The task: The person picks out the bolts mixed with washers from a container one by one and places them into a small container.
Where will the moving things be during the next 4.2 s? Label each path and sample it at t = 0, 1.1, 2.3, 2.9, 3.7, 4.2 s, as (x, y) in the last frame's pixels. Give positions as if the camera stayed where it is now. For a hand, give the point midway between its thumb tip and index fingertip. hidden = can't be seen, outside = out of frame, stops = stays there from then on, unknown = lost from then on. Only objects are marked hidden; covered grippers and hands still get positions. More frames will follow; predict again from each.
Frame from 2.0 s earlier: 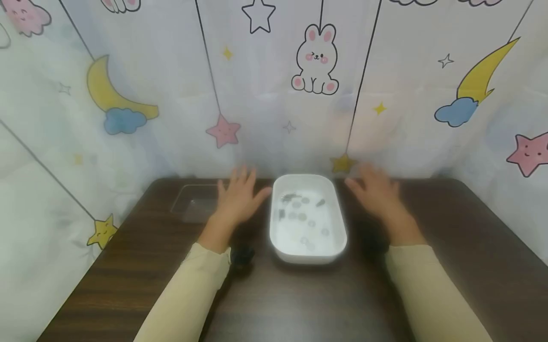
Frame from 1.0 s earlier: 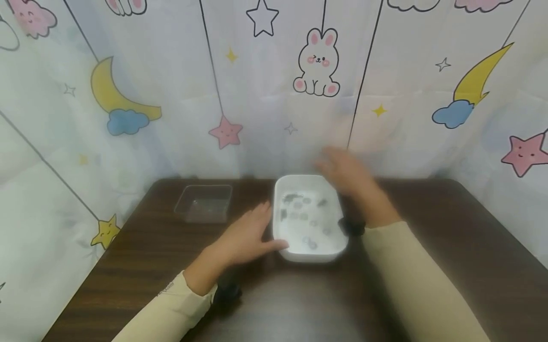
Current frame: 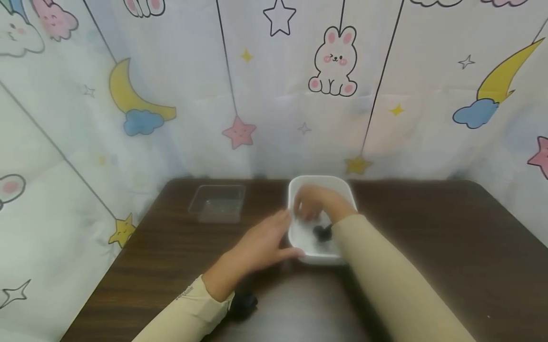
small metal bolt: hidden hidden (289, 189) (285, 178) (232, 187) (221, 203)
left hand: (299, 232) (299, 231) (298, 232) (253, 205) (199, 200) (196, 200)
right hand: (303, 216) (305, 218) (291, 187) (287, 177) (236, 190) (222, 208)

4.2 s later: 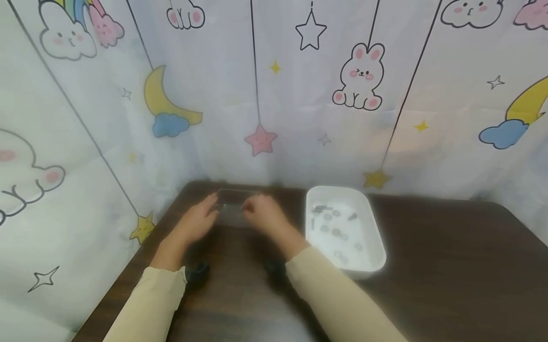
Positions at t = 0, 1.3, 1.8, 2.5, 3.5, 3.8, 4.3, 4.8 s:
left hand: (217, 202) (218, 202) (218, 202) (218, 201) (262, 210) (285, 224) (302, 234) (314, 238)
right hand: (243, 211) (243, 216) (243, 216) (244, 215) (285, 176) (310, 182) (319, 203) (319, 214)

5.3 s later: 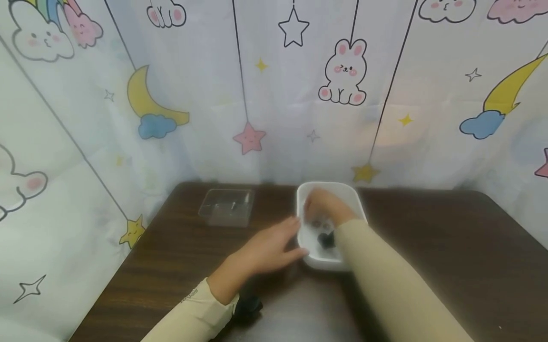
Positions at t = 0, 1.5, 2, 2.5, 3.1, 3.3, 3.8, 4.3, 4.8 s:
small metal bolt: hidden hidden hidden (314, 201) (311, 199) (311, 199) (308, 198) (306, 191) (291, 186)
right hand: (315, 222) (314, 221) (312, 213) (313, 202) (312, 199) (312, 200) (309, 198) (309, 190) (293, 185)

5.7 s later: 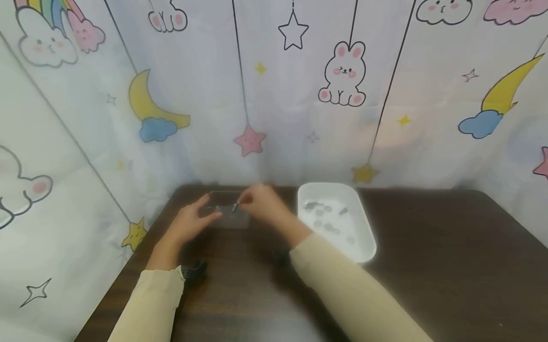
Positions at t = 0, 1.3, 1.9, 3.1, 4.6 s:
left hand: (215, 204) (215, 204) (215, 204) (214, 205) (265, 209)
right hand: (241, 206) (239, 218) (241, 221) (241, 219) (302, 186)

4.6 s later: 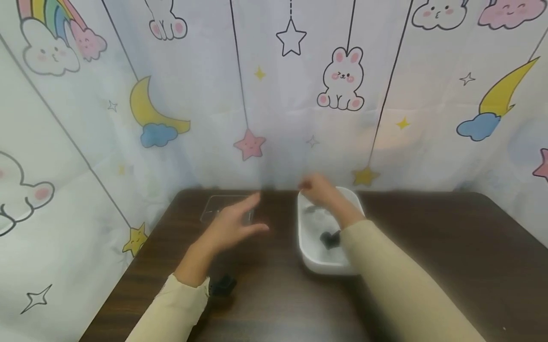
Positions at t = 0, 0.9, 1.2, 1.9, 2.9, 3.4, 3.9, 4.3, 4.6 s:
small metal bolt: hidden hidden hidden hidden (305, 197) (305, 196) (304, 192) (298, 186) (284, 181)
left hand: (265, 213) (306, 241) unknown
right hand: (302, 189) (309, 212) (313, 216) (311, 216) (307, 197) (307, 197) (306, 192) (298, 184) (284, 180)

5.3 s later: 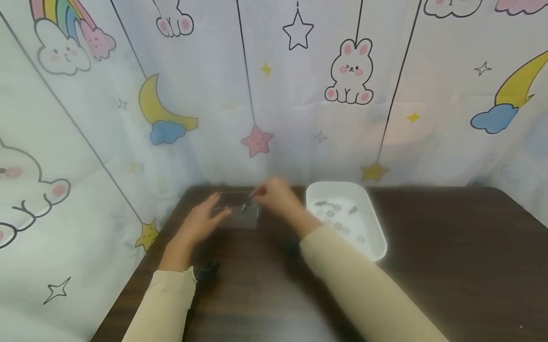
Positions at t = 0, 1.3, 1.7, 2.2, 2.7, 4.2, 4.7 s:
small metal bolt: (251, 196) (241, 210) (241, 209) (241, 209) (241, 209) (232, 210) (232, 210)
right hand: (255, 199) (244, 215) (245, 217) (246, 219) (246, 219) (245, 213) (253, 204)

